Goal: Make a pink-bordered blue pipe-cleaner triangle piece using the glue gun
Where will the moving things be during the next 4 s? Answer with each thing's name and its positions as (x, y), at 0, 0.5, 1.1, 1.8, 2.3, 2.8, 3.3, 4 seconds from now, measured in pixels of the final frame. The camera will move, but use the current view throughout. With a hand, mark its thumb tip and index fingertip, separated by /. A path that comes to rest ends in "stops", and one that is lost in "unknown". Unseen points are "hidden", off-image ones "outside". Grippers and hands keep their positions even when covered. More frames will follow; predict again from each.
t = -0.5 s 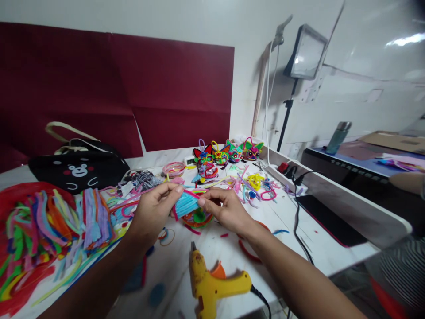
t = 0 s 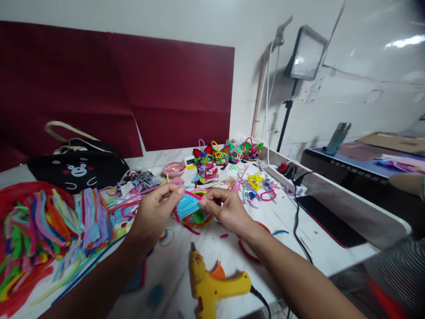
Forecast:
pink-bordered blue pipe-cleaner triangle: (187, 205) (195, 185) (197, 187) (193, 184) (182, 174) (192, 186) (196, 204) (200, 190)
left hand: (185, 190)/(185, 196) (194, 193)/(189, 200) (192, 195)/(190, 204) (188, 192)/(186, 201) (180, 184)/(173, 189) (191, 191)/(184, 204) (205, 207)/(207, 220) (190, 194)/(188, 208)
right hand: (199, 203)/(202, 209) (208, 187)/(207, 193) (193, 207)/(191, 212) (185, 221)/(185, 215) (225, 178)/(222, 180) (225, 180)/(220, 170) (202, 201)/(202, 206) (207, 189)/(211, 193)

